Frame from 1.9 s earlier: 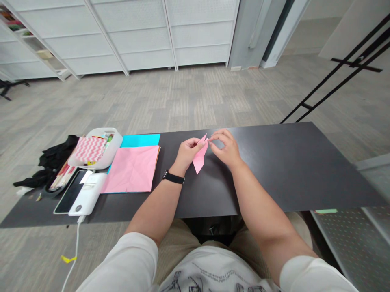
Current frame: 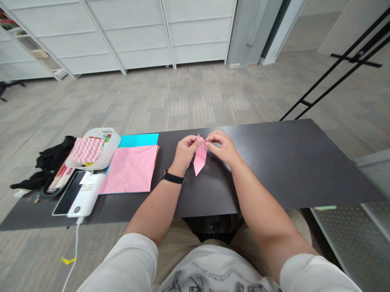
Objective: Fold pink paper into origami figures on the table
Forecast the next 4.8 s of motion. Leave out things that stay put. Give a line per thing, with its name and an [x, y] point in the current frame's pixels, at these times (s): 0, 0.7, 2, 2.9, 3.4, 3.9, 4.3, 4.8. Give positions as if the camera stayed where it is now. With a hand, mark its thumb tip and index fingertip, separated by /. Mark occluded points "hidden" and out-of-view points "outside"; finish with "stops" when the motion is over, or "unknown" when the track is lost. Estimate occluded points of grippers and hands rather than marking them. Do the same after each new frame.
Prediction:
left hand: [204, 139]/[202, 142] [205, 141]/[204, 141] [206, 142]/[206, 142] [209, 145]/[207, 147] [209, 145]/[206, 147] [207, 143]/[206, 144] [206, 142]/[205, 142] [204, 141]/[204, 141]

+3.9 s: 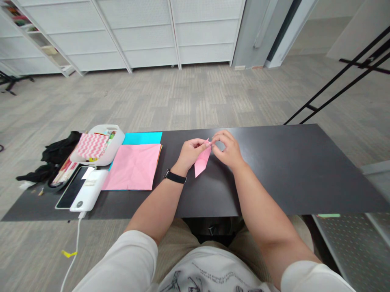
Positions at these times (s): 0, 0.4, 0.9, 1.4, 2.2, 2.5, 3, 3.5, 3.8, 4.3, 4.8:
pink origami figure: [202, 158] [202, 158] [202, 158] [203, 159] [203, 158] [203, 158] [204, 158] [213, 162] [213, 159] [203, 158] [203, 158]
left hand: [211, 144]/[210, 145] [210, 143]/[209, 143] [208, 142]/[207, 142] [210, 143]/[209, 143] [207, 141]/[204, 144] [206, 141]/[203, 145] [193, 132]/[195, 135] [213, 151]/[214, 147] [210, 147]/[210, 148] [211, 144]/[208, 148] [212, 145]/[209, 149]
right hand: [213, 144]/[212, 146] [213, 144]/[212, 145] [211, 143]/[211, 144] [213, 140]/[212, 142] [205, 148]/[209, 152] [205, 150]/[209, 154] [203, 150]/[209, 154] [210, 151]/[208, 155] [215, 145]/[212, 148] [211, 142]/[211, 139] [212, 142]/[211, 139]

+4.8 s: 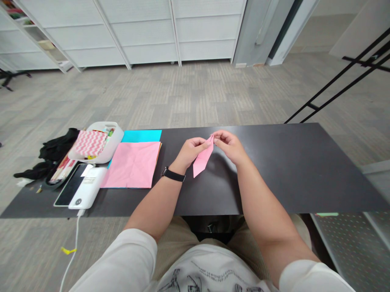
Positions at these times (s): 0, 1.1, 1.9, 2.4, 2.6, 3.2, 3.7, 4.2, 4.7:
left hand: [212, 143]/[209, 147] [214, 144]/[210, 148] [214, 144]/[210, 148] [210, 140]/[209, 142] [210, 139]/[208, 142] [208, 139]/[205, 143] [207, 139]/[204, 142] [199, 132]/[201, 139] [205, 137]/[201, 144]
right hand: [212, 140]/[211, 137] [212, 143]/[216, 139] [213, 143]/[212, 142] [212, 141]/[211, 142] [210, 141]/[211, 141] [206, 146]/[207, 145] [205, 148]/[207, 151] [203, 155]/[204, 157] [204, 154]/[204, 157]

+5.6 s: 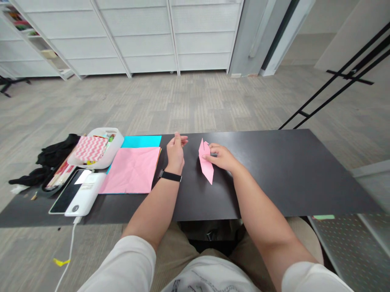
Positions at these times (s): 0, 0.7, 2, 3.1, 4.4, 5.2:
pink origami figure: [205, 161] [249, 135] [316, 151] [220, 155] [222, 157] [222, 163]
left hand: [177, 131]/[186, 138] [191, 135]/[197, 148] [200, 142]/[200, 149] [222, 159]/[219, 160] [219, 152]/[217, 156] [217, 153]/[213, 156]
right hand: [203, 157]/[205, 159] [252, 136]/[251, 136] [321, 156]/[315, 154] [221, 158]/[219, 155] [224, 157]/[219, 156] [225, 157]/[224, 163]

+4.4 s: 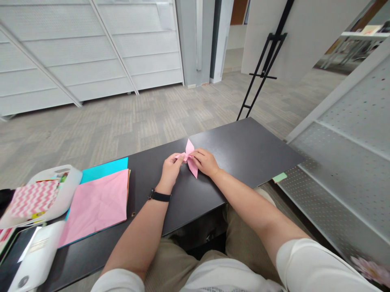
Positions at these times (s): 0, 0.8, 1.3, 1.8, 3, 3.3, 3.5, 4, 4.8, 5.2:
pink origami figure: [190, 158] [192, 163] stops
right hand: [191, 157]/[188, 158] [192, 158]/[194, 163] [192, 159]/[195, 164] [192, 160]/[197, 166] [192, 157]/[199, 163] [192, 156]/[198, 162] [192, 156]/[199, 162] [193, 158]/[194, 161] stops

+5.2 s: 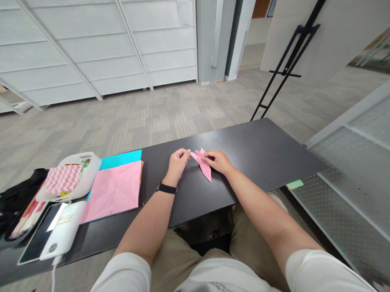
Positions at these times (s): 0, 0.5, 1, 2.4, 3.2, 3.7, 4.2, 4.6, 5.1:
pink origami figure: [202, 162] [201, 163] [200, 166] [259, 124] [256, 123] stops
left hand: [190, 149]/[189, 157] [198, 157]/[196, 158] [193, 152]/[192, 156] [186, 149]/[187, 155] stops
right hand: [202, 159]/[203, 160] [202, 159]/[203, 161] [200, 164]/[204, 166] [262, 127]/[261, 127] [257, 126]/[258, 127] stops

